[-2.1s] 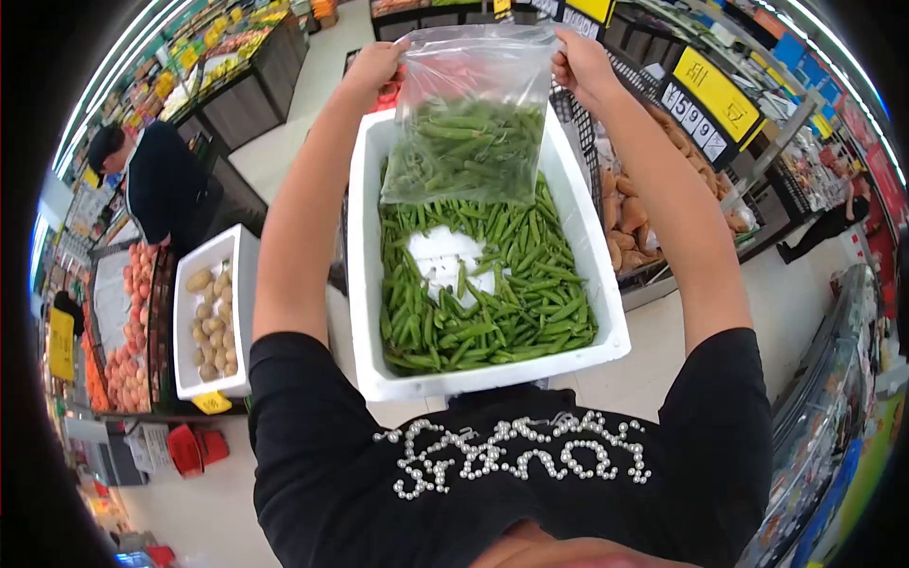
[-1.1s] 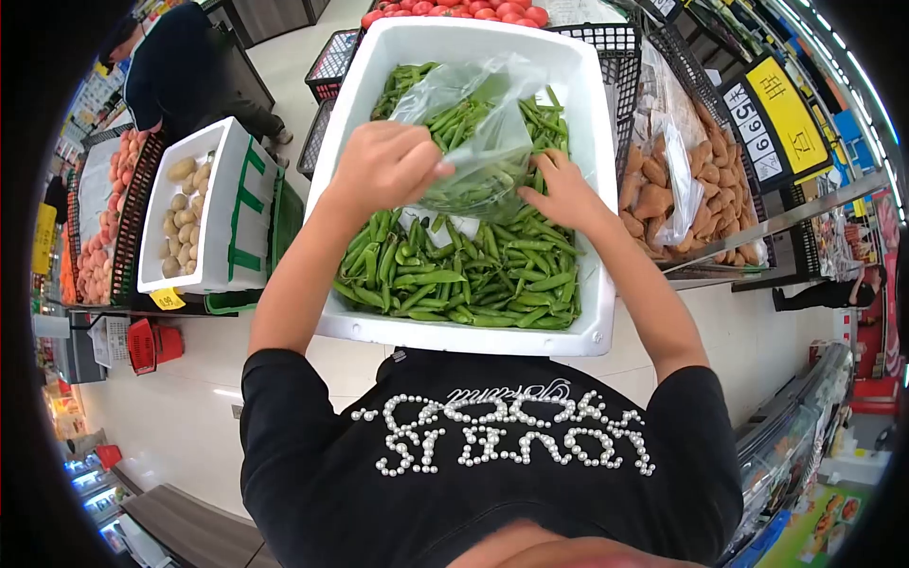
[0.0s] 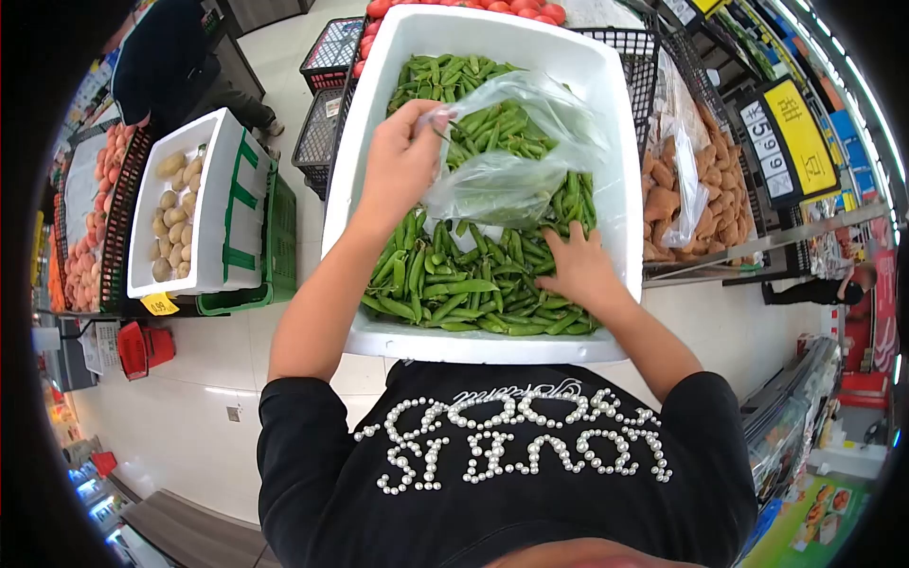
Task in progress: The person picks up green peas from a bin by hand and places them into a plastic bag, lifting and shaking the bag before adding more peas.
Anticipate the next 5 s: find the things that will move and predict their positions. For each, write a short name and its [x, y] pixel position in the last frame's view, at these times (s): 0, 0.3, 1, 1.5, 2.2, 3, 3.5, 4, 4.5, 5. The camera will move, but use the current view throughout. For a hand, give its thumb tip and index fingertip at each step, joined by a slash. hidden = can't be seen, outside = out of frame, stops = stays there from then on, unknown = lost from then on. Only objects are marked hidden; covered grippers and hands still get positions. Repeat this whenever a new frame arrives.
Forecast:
clear plastic bag of pea pods: [508, 153] [487, 191] [484, 164] [493, 170] [473, 176] [476, 168] [495, 168] stops
handful of green pea pods: hidden hidden hidden [645, 136] [467, 123] hidden hidden hidden hidden hidden
left hand: [449, 116]/[452, 116] [415, 106]/[441, 121] [418, 106]/[424, 87] [421, 103]/[428, 95] [379, 95]/[385, 97] [392, 98]/[405, 100] [395, 101]/[408, 100] [390, 95]/[395, 98] stops
right hand: [545, 287]/[550, 231] [542, 274]/[545, 233] [574, 236]/[572, 204] [649, 141]/[665, 103] [490, 155]/[472, 119] [521, 131]/[510, 110] [459, 315]/[440, 278] [459, 307]/[434, 279] [463, 308]/[443, 284] [478, 306]/[454, 294]

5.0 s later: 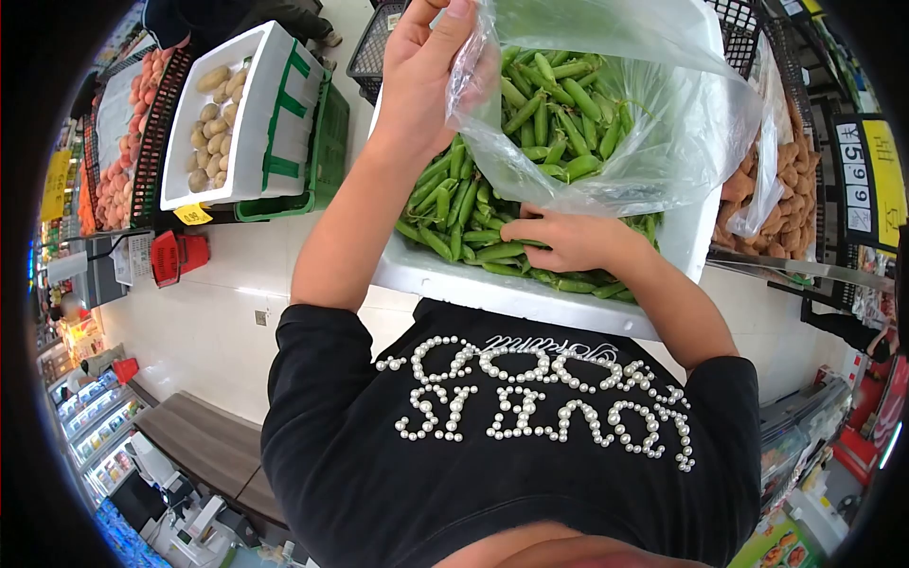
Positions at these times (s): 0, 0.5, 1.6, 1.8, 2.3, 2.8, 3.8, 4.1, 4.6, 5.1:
clear plastic bag of pea pods: [582, 114] [578, 108] [585, 103] [587, 115] [584, 133] [582, 132] [583, 123] [588, 125] [580, 109] [573, 129]
handful of green pea pods: [523, 248] [583, 300] hidden hidden hidden hidden hidden hidden hidden hidden
left hand: outside/[465, 3] [466, 7]/[483, 10] [482, 9]/[492, 18] [487, 8]/[495, 21] [470, 5]/[482, 14] outside/[481, 10] [462, 2]/[477, 7] [472, 5]/[487, 13] stops
right hand: [530, 254]/[506, 236] [602, 317]/[586, 292] [502, 253]/[494, 232] [490, 273]/[474, 243] [490, 258]/[479, 223] [497, 229]/[482, 216] [523, 256]/[521, 241] [614, 363]/[639, 393] [502, 303]/[487, 291] [511, 265]/[492, 233]

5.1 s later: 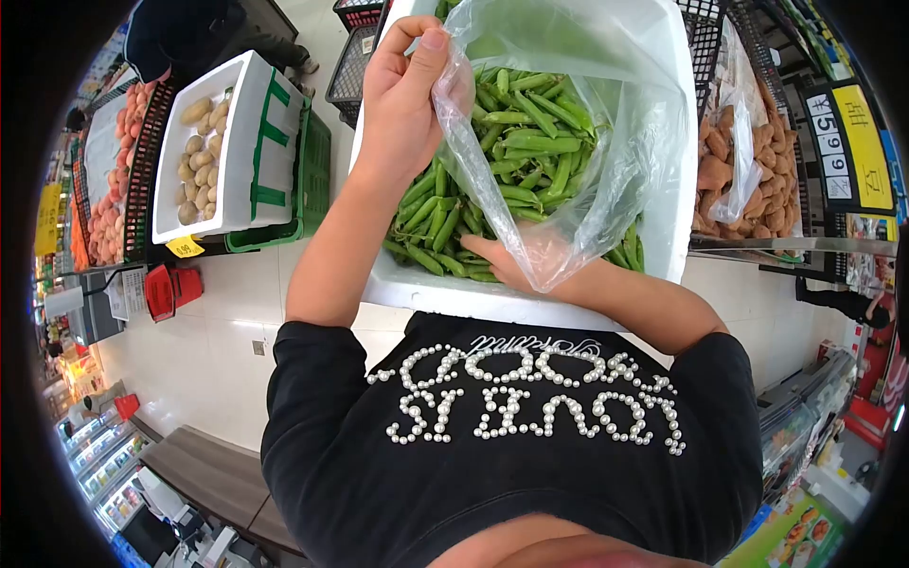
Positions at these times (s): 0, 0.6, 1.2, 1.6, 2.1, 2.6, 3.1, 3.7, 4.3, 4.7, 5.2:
clear plastic bag of pea pods: [537, 135] [549, 130] [537, 140] [530, 120] [592, 71] [522, 157] [506, 161] [571, 63] [531, 126] [569, 124] [573, 131]
left hand: [431, 30]/[450, 34] [437, 29]/[449, 36] [439, 32]/[451, 37] [435, 26]/[445, 31] outside [476, 27]/[470, 9] [430, 60]/[441, 57] outside [417, 15]/[437, 36] [445, 19]/[464, 44] [459, 25]/[474, 47]
right hand: [496, 272]/[475, 243] [490, 299]/[484, 282] [632, 141]/[647, 115] [604, 113]/[612, 137] unknown

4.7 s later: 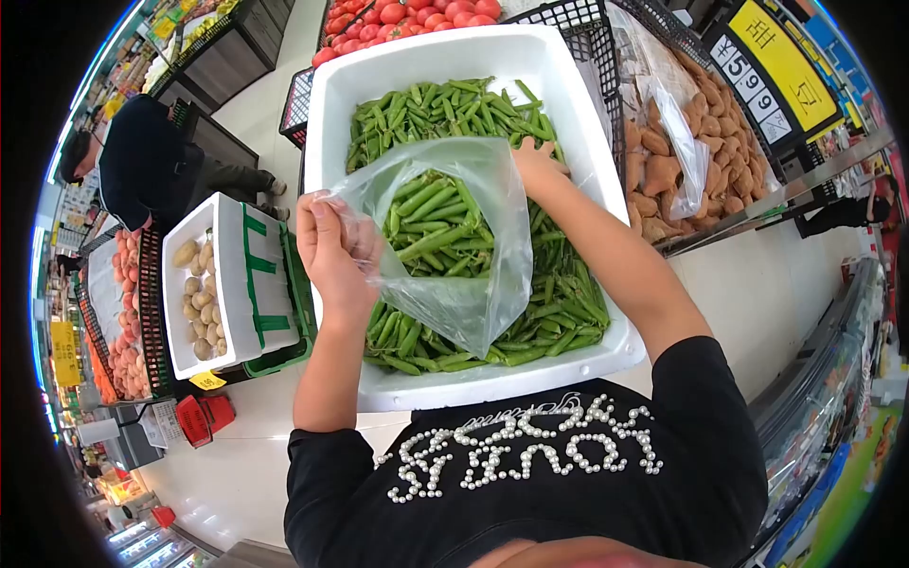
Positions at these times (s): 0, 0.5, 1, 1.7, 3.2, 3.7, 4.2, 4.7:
clear plastic bag of pea pods: [443, 239] [453, 239] [447, 244] [451, 249] [392, 273] [409, 259] [406, 242] [406, 245]
handful of green pea pods: hidden hidden hidden hidden [410, 275] [399, 270] [398, 216] hidden
left hand: [313, 199]/[336, 211] [327, 196]/[345, 209] [321, 206]/[343, 215] [321, 205]/[341, 217] [303, 202]/[322, 213] [307, 204]/[323, 212] [287, 203]/[302, 208] [298, 199]/[315, 209]
right hand: [492, 180]/[507, 150] [489, 177]/[502, 147] [496, 165]/[492, 144] [497, 165]/[487, 144] [400, 274]/[398, 222] [389, 258]/[387, 231] [393, 219]/[380, 174] [439, 249]/[451, 212]

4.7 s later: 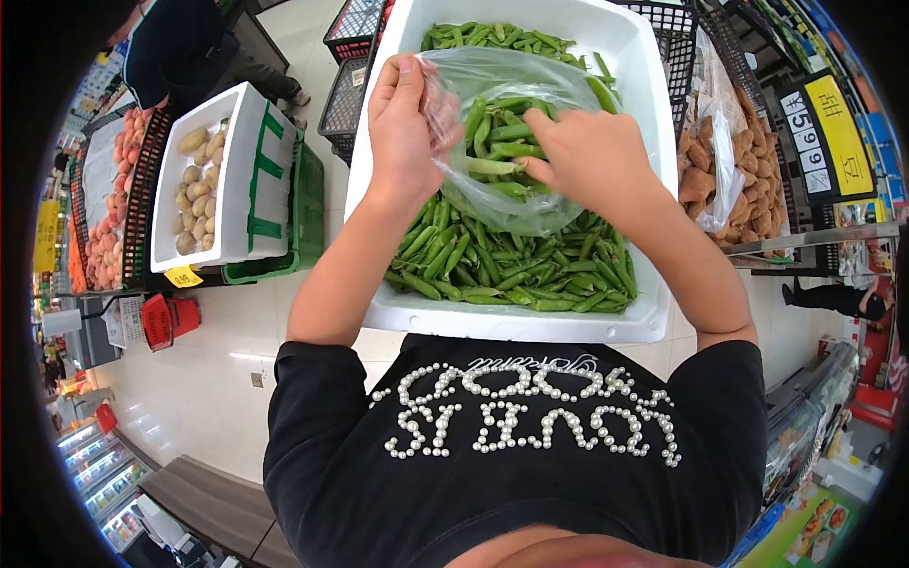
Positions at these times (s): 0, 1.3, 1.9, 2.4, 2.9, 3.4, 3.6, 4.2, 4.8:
clear plastic bag of pea pods: [514, 142] [513, 150] [533, 161] [546, 153] [537, 132] [543, 134] [538, 136] [540, 153] [545, 144]
handful of green pea pods: hidden hidden hidden hidden hidden hidden hidden [584, 41] [595, 16]
left hand: [410, 56]/[429, 72] [402, 56]/[425, 74] [422, 64]/[448, 88] [389, 62]/[419, 82] [394, 61]/[419, 79] [409, 57]/[437, 77] [398, 59]/[426, 79] [397, 57]/[425, 78] [463, 22]/[483, 40]
right hand: [526, 166]/[549, 134] [521, 136]/[540, 117] [603, 153]/[623, 168] [561, 118]/[574, 82] [515, 82]/[539, 41] [527, 91]/[536, 50] [529, 85]/[538, 48] [577, 43]/[580, 22] outside

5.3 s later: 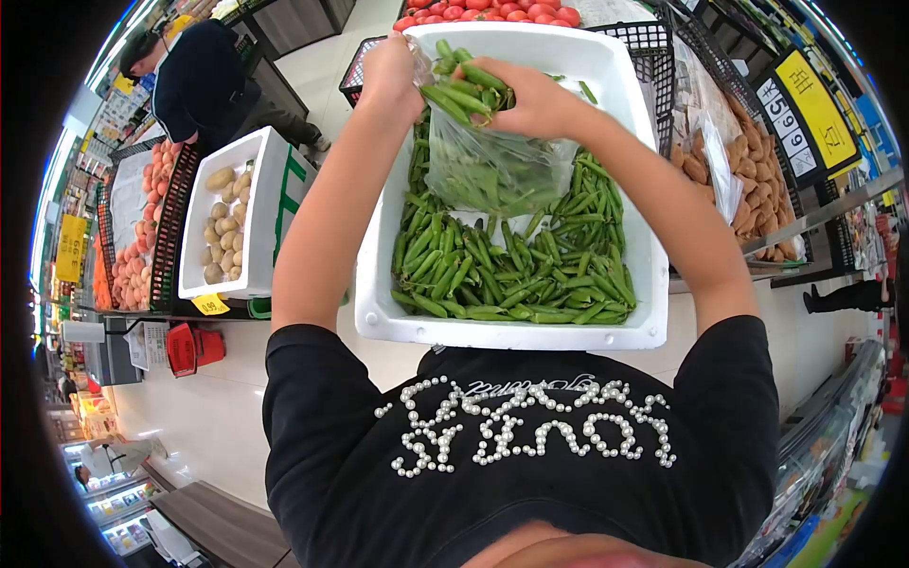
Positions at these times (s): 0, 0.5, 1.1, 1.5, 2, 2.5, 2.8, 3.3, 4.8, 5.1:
clear plastic bag of pea pods: [497, 149] [503, 130] [505, 125] [505, 125] [515, 138] [507, 134] [506, 128] [488, 141] [493, 137] [497, 143]
handful of green pea pods: [466, 91] [504, 102] hidden hidden hidden hidden hidden hidden hidden hidden
handful of green pea pods: hidden hidden hidden hidden hidden [437, 255] [455, 263] [502, 129] hidden hidden
left hand: [397, 33]/[417, 37] [417, 22]/[428, 38] [414, 29]/[423, 44] [412, 34]/[423, 33] [414, 35]/[423, 44] [410, 34]/[418, 45] [412, 32]/[423, 46] [415, 35]/[429, 47] [403, 39]/[416, 52] [413, 41]/[423, 52]
right hand: [477, 121]/[456, 76] [537, 110]/[510, 96] [474, 173]/[472, 150] [476, 208]/[463, 195] [454, 306]/[412, 272] [453, 286]/[420, 263] [471, 268]/[441, 253] [485, 122]/[471, 91] [522, 186]/[543, 167] [502, 250]/[527, 248]

